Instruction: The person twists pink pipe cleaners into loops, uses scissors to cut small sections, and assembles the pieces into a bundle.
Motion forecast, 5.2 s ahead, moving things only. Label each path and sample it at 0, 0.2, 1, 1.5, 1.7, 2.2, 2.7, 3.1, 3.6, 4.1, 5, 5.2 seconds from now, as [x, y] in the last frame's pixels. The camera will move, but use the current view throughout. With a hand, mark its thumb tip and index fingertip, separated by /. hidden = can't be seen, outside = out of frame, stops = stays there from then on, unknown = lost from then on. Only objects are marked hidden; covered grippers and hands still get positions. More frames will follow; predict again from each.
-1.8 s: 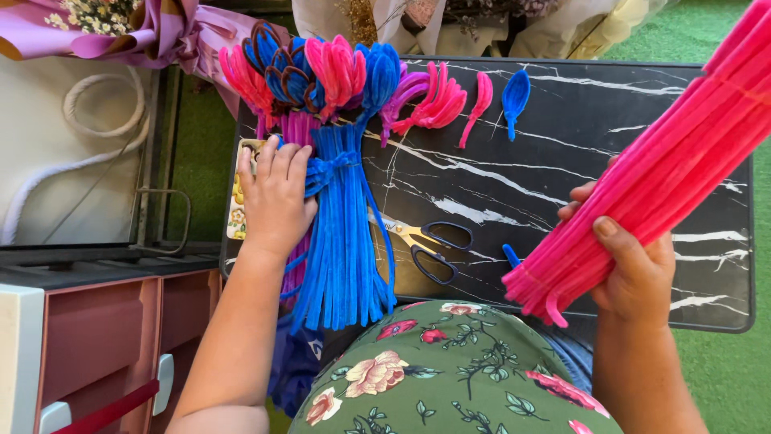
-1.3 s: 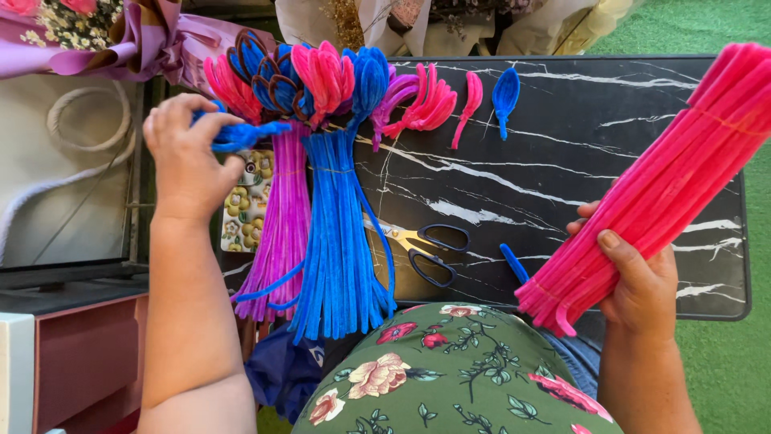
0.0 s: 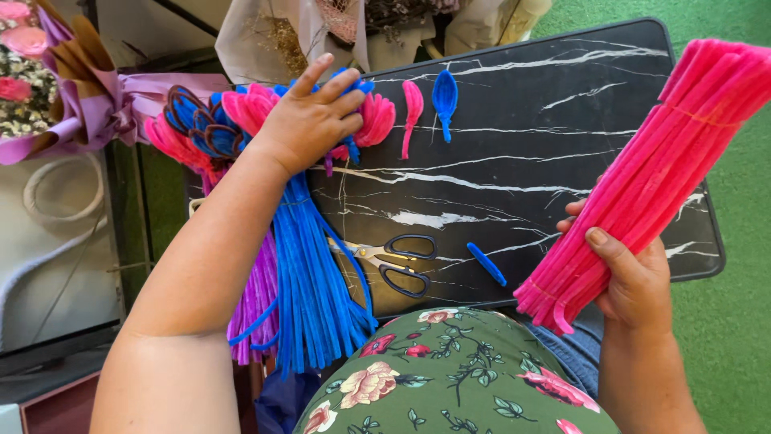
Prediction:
bundle of pink pipe cleaners: [638, 187] [641, 188] [456, 196] [479, 197] [485, 198] [481, 198] [484, 201] [473, 206] [482, 206] [471, 208] [289, 225] [294, 238]
pink pipe cleaner: hidden hidden hidden hidden hidden hidden hidden hidden hidden hidden [522, 188] [489, 203]
pink pipe cleaner: hidden hidden hidden hidden hidden hidden hidden hidden hidden [564, 188] [552, 181] [512, 194]
pink pipe cleaner: hidden hidden hidden hidden hidden hidden hidden hidden hidden [575, 191] [568, 188] [530, 201]
left hand: [348, 116]/[348, 123] [346, 113]/[357, 115] [475, 188]/[466, 152] [514, 199]/[490, 160] [519, 204]/[499, 161] [520, 208]/[496, 163] [515, 207]/[496, 166] [493, 188]/[482, 161] [512, 196]/[493, 161] [509, 207]/[482, 165] [256, 228]/[250, 217] [250, 268]/[195, 251]
right hand: [592, 234]/[598, 194] [596, 234]/[603, 193] [471, 231]/[491, 196] [509, 228]/[515, 210] [515, 229]/[516, 209] [535, 222]/[532, 215] [535, 233]/[519, 233] [679, 255]/[678, 266] [502, 252]/[511, 235] [529, 241]/[518, 245] [540, 231]/[524, 233] [509, 234]/[491, 241]

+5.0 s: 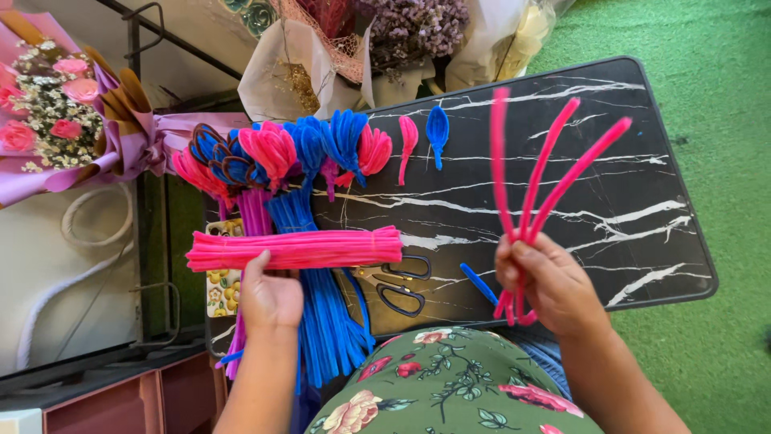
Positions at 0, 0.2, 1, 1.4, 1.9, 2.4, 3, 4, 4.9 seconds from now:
pink pipe cleaner: [502, 211] [473, 225] [415, 236] [454, 251] [428, 198] [435, 232] [433, 224] [437, 211] [437, 212]
pink pipe cleaner: [530, 205] [493, 217] [545, 210] [553, 230] stops
pink pipe cleaner: [545, 211] [510, 223] [547, 208] [558, 227] stops
left hand: [266, 253]/[261, 244] [257, 287]/[210, 271] [427, 227]/[445, 230] [467, 252]/[480, 259] [414, 210]/[424, 208] [417, 202]/[423, 197] [411, 204]/[414, 192] [409, 176]/[414, 175] [415, 164]/[420, 168]
right hand: [521, 251]/[506, 253] [491, 253]/[476, 260] [539, 221]/[543, 210] [499, 189]/[463, 171] [494, 225]/[493, 223] [458, 274]/[456, 269] [460, 263]/[461, 255] [454, 259]/[449, 263] [449, 265]/[444, 279]

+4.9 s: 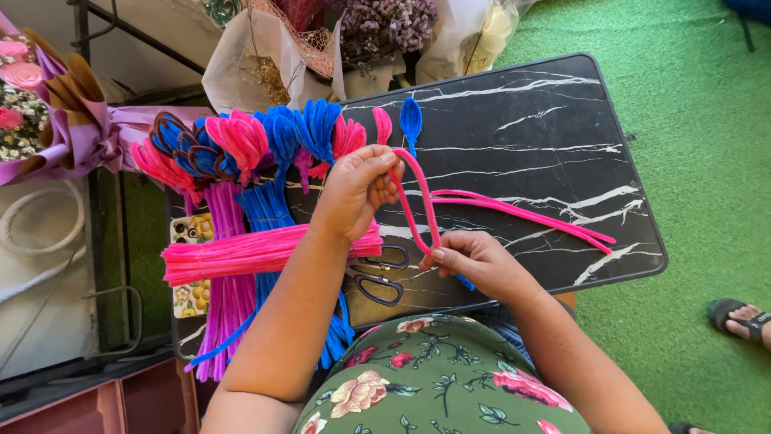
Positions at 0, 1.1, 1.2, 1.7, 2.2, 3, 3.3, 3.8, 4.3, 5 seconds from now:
black-handled scissors: [364, 274] [364, 274] [364, 274] [364, 274] [364, 274] [364, 274] [364, 274] [364, 274] [368, 284] [435, 270]
pink pipe cleaner: [414, 201] [412, 190] [414, 192] [414, 205] [424, 196] [417, 192] [409, 173] [373, 168] [321, 197] [359, 195]
left hand: [392, 154]/[397, 159] [379, 139]/[375, 144] [382, 142]/[377, 147] [387, 152]/[380, 156] [389, 161]/[422, 142] [393, 155]/[415, 149] [405, 164]/[417, 168] [368, 157]/[383, 164] [316, 187]/[328, 189] [362, 189]/[377, 195]
right hand: [427, 253]/[422, 266] [440, 237]/[429, 255] [445, 237]/[434, 255] [439, 255]/[430, 270] [441, 248]/[432, 264] [435, 239]/[427, 254] [464, 220]/[431, 242] [409, 253]/[404, 260] [396, 296]/[392, 277] [462, 325]/[460, 264]

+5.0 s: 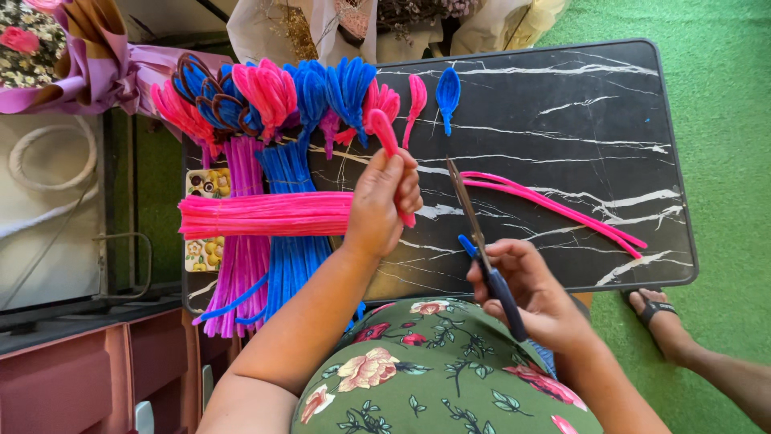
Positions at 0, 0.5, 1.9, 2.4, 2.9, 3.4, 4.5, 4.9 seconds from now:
black-handled scissors: [482, 251] [479, 249] [548, 185] [487, 213] [507, 212] stops
pink pipe cleaner: [393, 163] [432, 173] [436, 196] [458, 210] [464, 217] [437, 211] [420, 194] [421, 197]
short pink pipe cleaner piece: hidden hidden hidden hidden [483, 234] [494, 200] [467, 219] [464, 228]
left hand: [397, 157]/[412, 164] [435, 178]/[454, 184] [437, 210]/[456, 215] [456, 222]/[473, 226] [460, 231]/[477, 243] [467, 227]/[468, 228] [455, 202]/[463, 189] [455, 204]/[460, 198]
right hand: [486, 310]/[490, 248] [480, 310]/[473, 243] [523, 237]/[547, 197] [490, 232]/[484, 204] [500, 224]/[500, 221] [527, 205]/[529, 205] [476, 247]/[489, 233] [472, 256]/[482, 240]

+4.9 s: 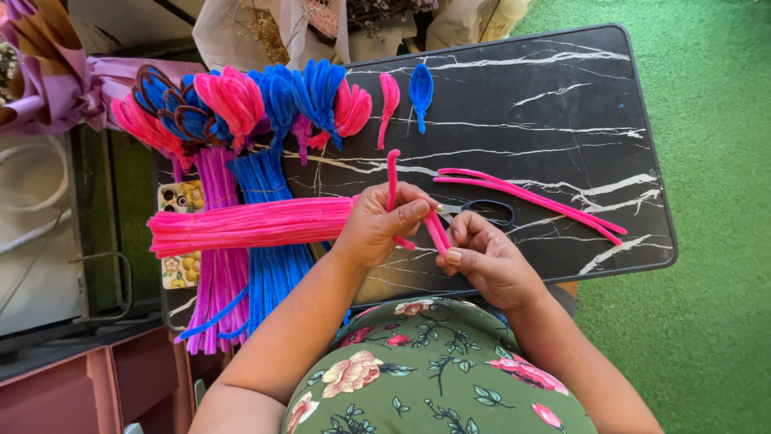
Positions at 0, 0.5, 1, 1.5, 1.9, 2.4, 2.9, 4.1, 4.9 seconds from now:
pink pipe cleaner: [393, 199] [404, 203] [447, 215] [433, 201] [429, 201] [429, 196] [431, 208] [550, 122] [540, 138]
pink pipe cleaner: [534, 199] [534, 199] [534, 199] [534, 199] [534, 199] [534, 199] [534, 199] [534, 199] [517, 193]
short pink pipe cleaner piece: [436, 229] [518, 140] [521, 128] stops
left hand: [427, 204]/[432, 198] [409, 186]/[423, 198] [435, 219]/[441, 226] [428, 193]/[429, 189] [427, 187]/[426, 182] [422, 176]/[419, 178] [430, 184]/[419, 184] [414, 177]/[414, 169] [480, 206]/[493, 191]
right hand: [449, 256]/[459, 238] [524, 156]/[530, 151] [473, 202]/[458, 195] [452, 209]/[444, 209] [435, 217]/[429, 216] [435, 220]/[431, 225] [436, 231]/[429, 237] [552, 144]/[554, 149] [533, 201]/[538, 199]

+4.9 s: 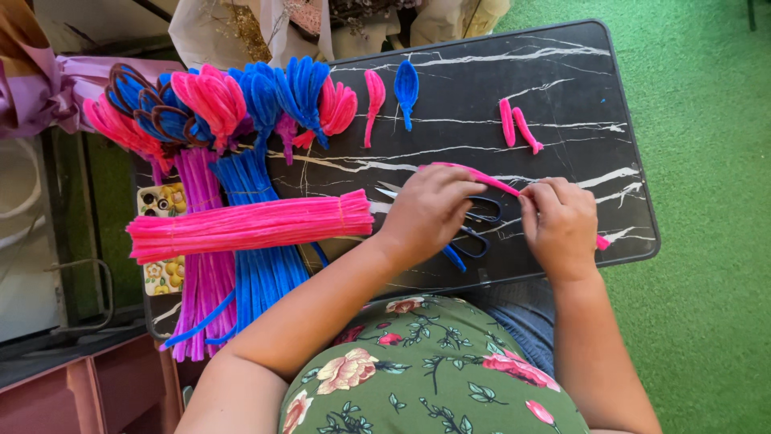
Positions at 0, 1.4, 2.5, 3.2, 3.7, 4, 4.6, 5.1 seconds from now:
pink pipe cleaner: [506, 188] [451, 188] [443, 182] [436, 182] [429, 180] [426, 193] [395, 161] [386, 162]
left hand: [469, 201]/[482, 186] [430, 148]/[448, 146] [435, 148]/[438, 154] [413, 131]/[415, 135] [403, 132]/[419, 134] [408, 131]/[426, 140] [387, 134]/[399, 138] [379, 138]/[395, 139]
right hand: [521, 195]/[526, 193] [438, 223]/[435, 226] [444, 222]/[444, 220] [459, 229]/[466, 208] [446, 231]/[457, 214] [439, 234]/[449, 219] [460, 211]/[464, 201] [466, 239]/[461, 211]

